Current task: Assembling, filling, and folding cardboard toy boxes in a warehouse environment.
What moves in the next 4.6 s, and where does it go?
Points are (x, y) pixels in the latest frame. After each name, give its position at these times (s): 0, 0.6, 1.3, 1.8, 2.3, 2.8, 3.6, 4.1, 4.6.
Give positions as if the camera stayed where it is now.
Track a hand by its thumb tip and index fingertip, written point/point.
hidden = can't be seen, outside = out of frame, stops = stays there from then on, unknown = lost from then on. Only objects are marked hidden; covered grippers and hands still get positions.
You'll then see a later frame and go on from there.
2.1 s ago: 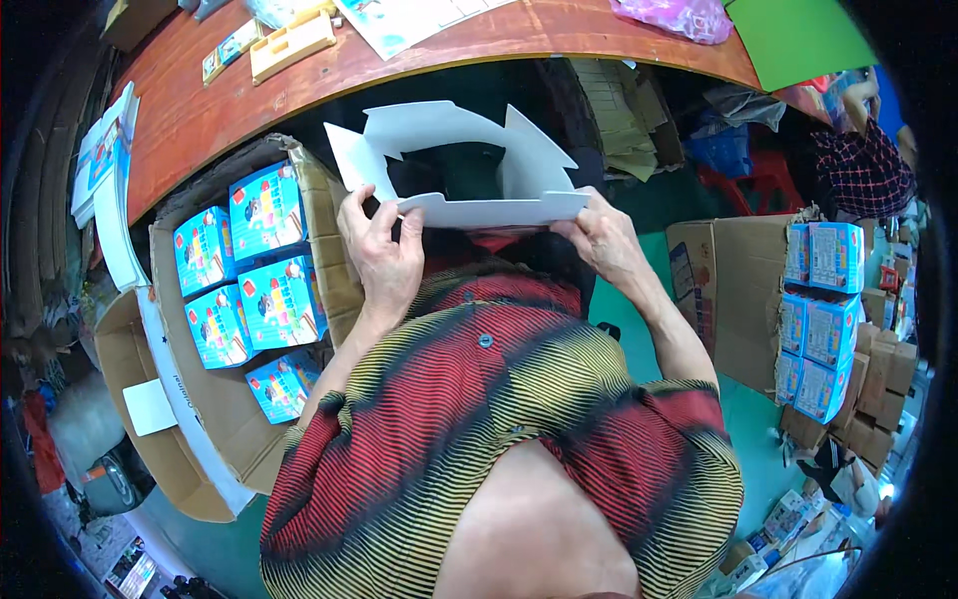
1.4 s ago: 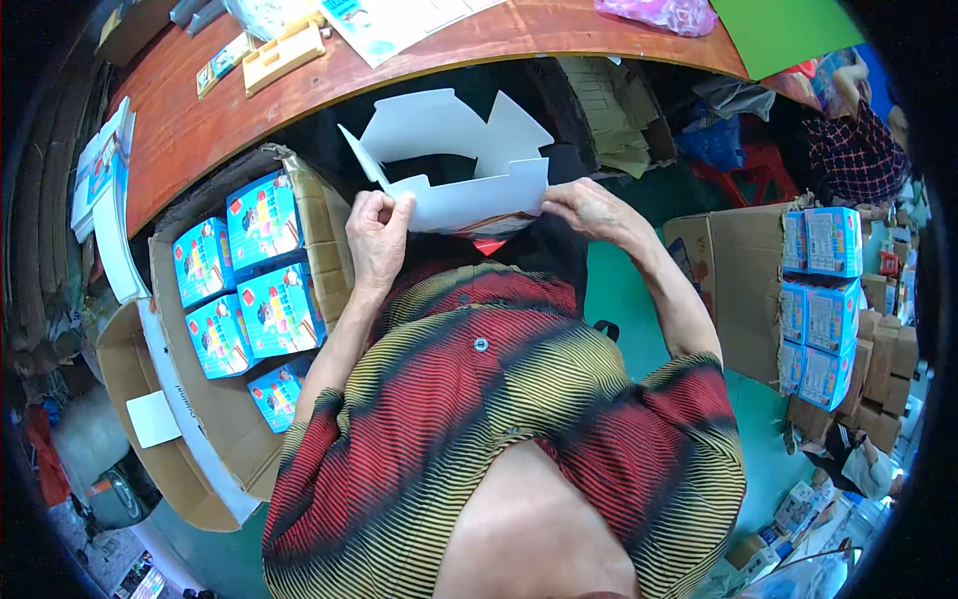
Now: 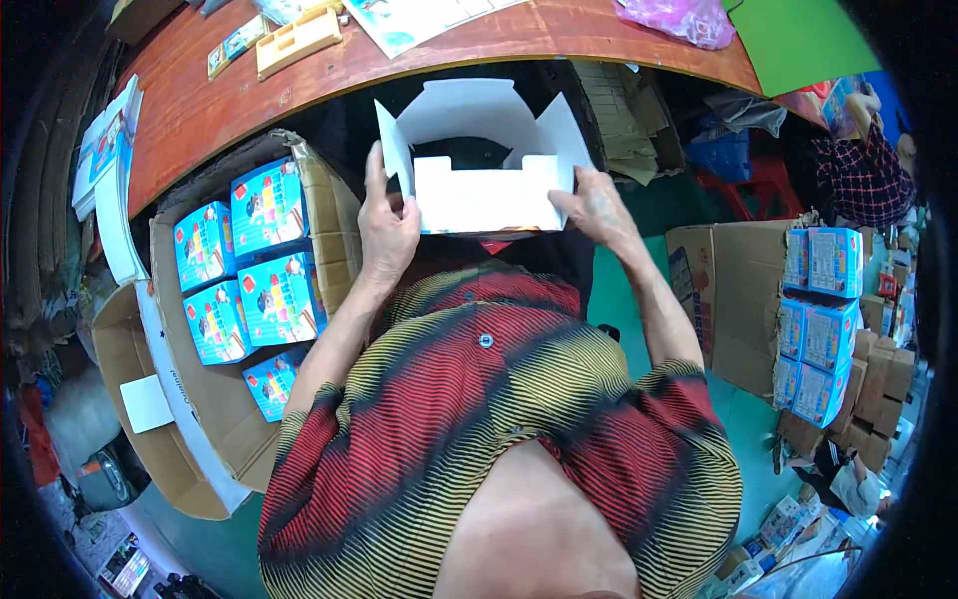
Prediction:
blue and white cardboard toy box: (482, 172) (479, 165) (482, 158) (473, 189) (474, 198) (477, 193) (472, 200) (474, 205) (475, 207)
left hand: (413, 200)/(378, 145) (435, 197)/(448, 144) (448, 165)/(434, 138) (442, 172)/(414, 129) (449, 186)/(421, 143) (465, 203)/(412, 143) (457, 204)/(414, 143) (439, 210)/(439, 175) (438, 219)/(453, 203)
right hand: (556, 192)/(562, 178) (527, 182)/(514, 132) (510, 161)/(523, 88) (507, 194)/(519, 106) (512, 202)/(511, 120) (515, 203)/(522, 120) (489, 217)/(484, 156) (491, 217)/(483, 153) (496, 207)/(490, 152)

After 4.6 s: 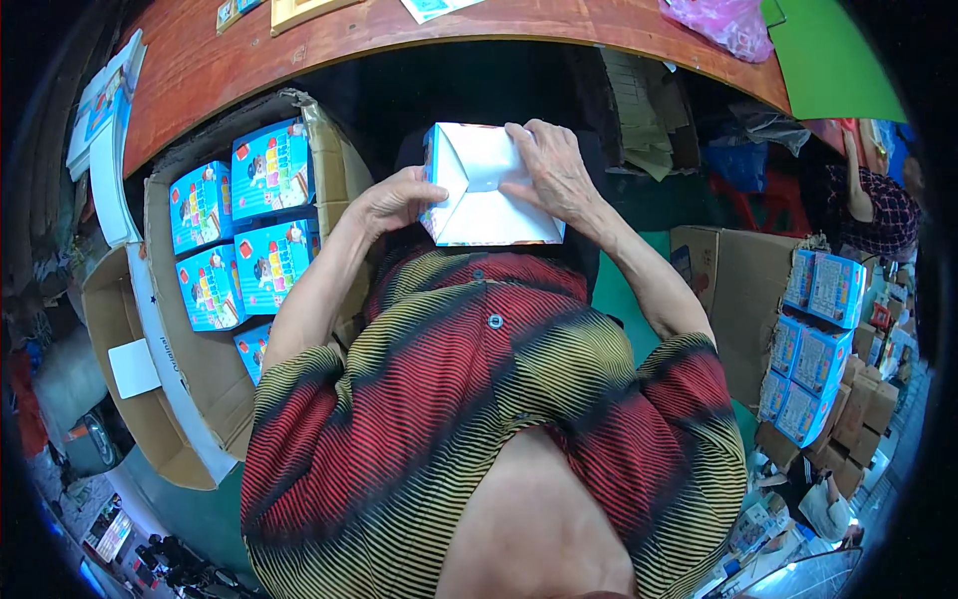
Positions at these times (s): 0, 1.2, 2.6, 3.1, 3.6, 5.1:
left hand: (451, 195)/(467, 178) (443, 178)/(466, 177) (441, 178)/(458, 179) (443, 176)/(459, 175) stops
right hand: (512, 187)/(512, 130) (506, 185)/(505, 131) (493, 193)/(502, 138) (497, 190)/(509, 137) (490, 193)/(508, 136) (494, 183)/(502, 133)

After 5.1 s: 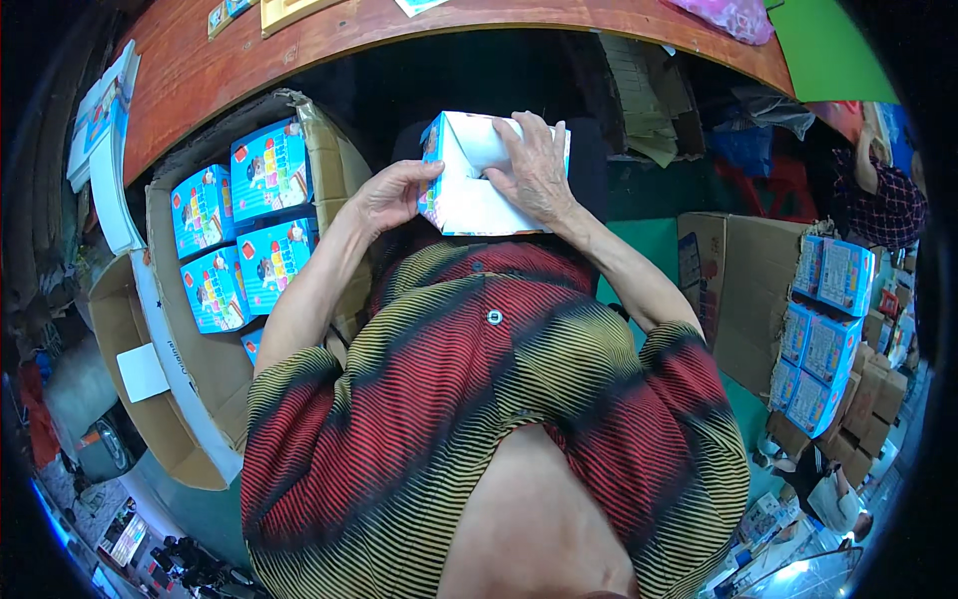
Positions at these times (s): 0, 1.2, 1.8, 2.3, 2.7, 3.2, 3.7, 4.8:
blue and white cardboard toy box: (489, 175) (490, 177) (486, 186) (491, 186) (499, 192) (499, 196) (643, 147) (97, 430)
left hand: (443, 164)/(463, 164) (440, 162)/(455, 161) (433, 159)/(449, 164) (447, 171)/(461, 169) (471, 177)/(484, 170) (471, 191)/(485, 180) (677, 261)/(679, 226) (138, 378)/(134, 382)
right hand: (495, 175)/(500, 125) (517, 176)/(502, 133) (512, 169)/(496, 124) (504, 165)/(492, 133) (520, 167)/(510, 141) (525, 185)/(520, 149) (762, 116)/(755, 88) (579, 33)/(562, 29)

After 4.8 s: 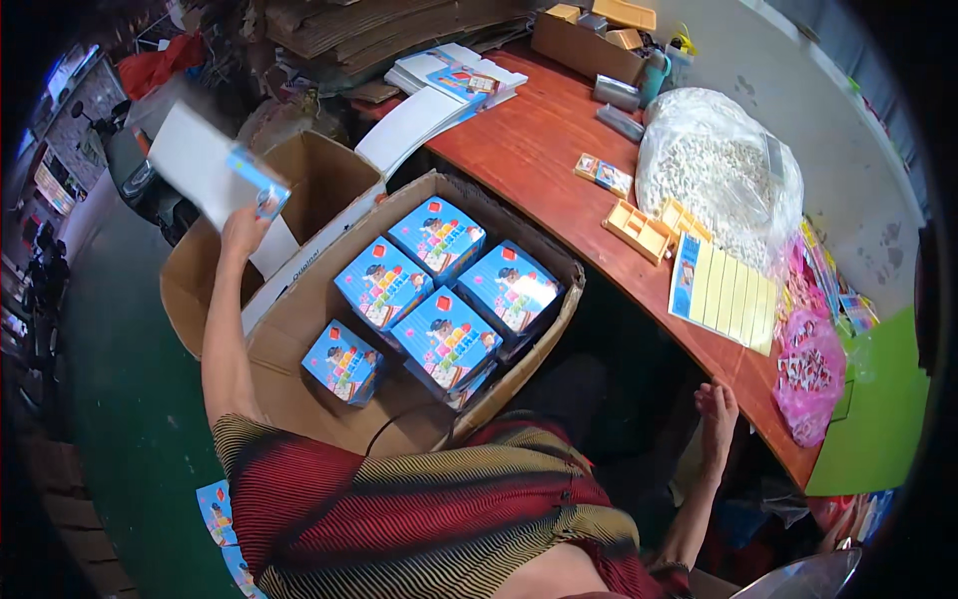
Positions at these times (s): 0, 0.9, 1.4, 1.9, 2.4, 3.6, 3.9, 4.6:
blue and white cardboard toy box: (217, 172) (269, 221) stops
blue and white cardboard toy box: (434, 108) (435, 110) (442, 106) (493, 80) (686, 303) (689, 451) (634, 444) (686, 419)
left hand: (274, 218)/(265, 213) (402, 164)/(399, 158) (416, 158)/(413, 161) (404, 75)/(408, 72) (392, 129)/(418, 113) (586, 403)/(583, 401) (570, 407)/(566, 401) (663, 445)/(683, 411)
right hand: (723, 388)/(716, 379) (669, 382)/(665, 381) (648, 394)/(646, 390) (603, 342)/(597, 327) (745, 351)/(737, 322) (768, 454)/(783, 437) (703, 433)/(749, 395) (696, 407)/(724, 382)

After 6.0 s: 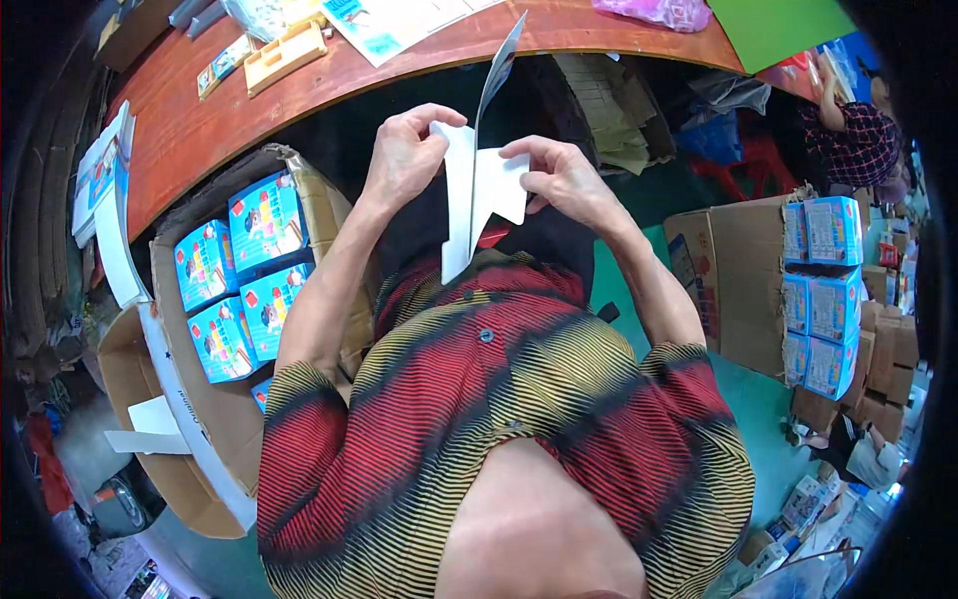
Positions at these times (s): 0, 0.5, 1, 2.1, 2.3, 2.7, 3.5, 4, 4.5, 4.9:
blue and white cardboard toy box: (476, 180) (557, 143) (591, 149) (449, 184) (446, 187) (483, 159) (494, 157) (481, 159) (481, 158) (466, 163)
left hand: (436, 139)/(459, 125) (443, 100)/(452, 103) (572, 150)/(616, 86) (428, 218)/(430, 215) (426, 221)/(429, 219) (435, 202)/(439, 190) (433, 184)/(411, 193) (440, 180)/(414, 176) (443, 177)/(419, 153) (423, 185)/(397, 163)
right hand: (531, 181)/(505, 156) (663, 148)/(644, 129) (666, 167)/(640, 148) (579, 198)/(533, 194) (568, 216)/(508, 211) (574, 202)/(565, 189) (529, 181)/(574, 137) (529, 163)/(540, 138) (534, 161)/(540, 137) (529, 171)/(511, 126)

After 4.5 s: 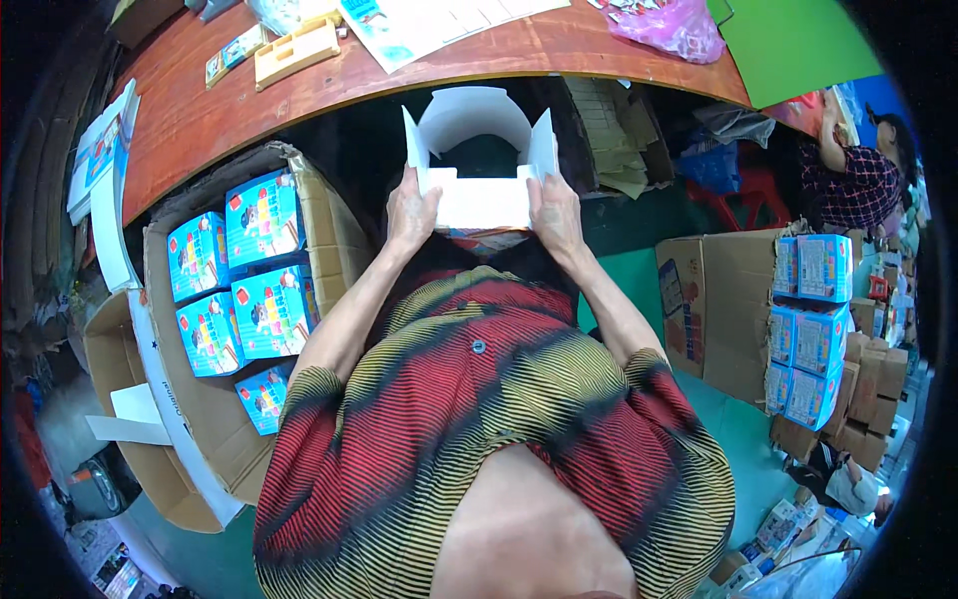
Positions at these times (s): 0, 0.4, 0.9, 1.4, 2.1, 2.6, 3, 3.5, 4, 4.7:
left hand: (443, 190)/(420, 163) (422, 196)/(397, 172) (427, 185)/(455, 145) (471, 179)/(448, 144) (455, 167)/(417, 137) (448, 172)/(427, 146) (438, 172)/(423, 143) (438, 182)/(422, 153) (445, 187)/(413, 165) (448, 185)/(458, 171)
right hand: (534, 181)/(543, 157) (529, 190)/(515, 145) (513, 168)/(513, 135) (501, 167)/(526, 110) (501, 168)/(529, 117) (512, 162)/(506, 141) (500, 168)/(507, 154) (486, 187)/(485, 142) (498, 184)/(495, 139) (492, 183)/(491, 137)

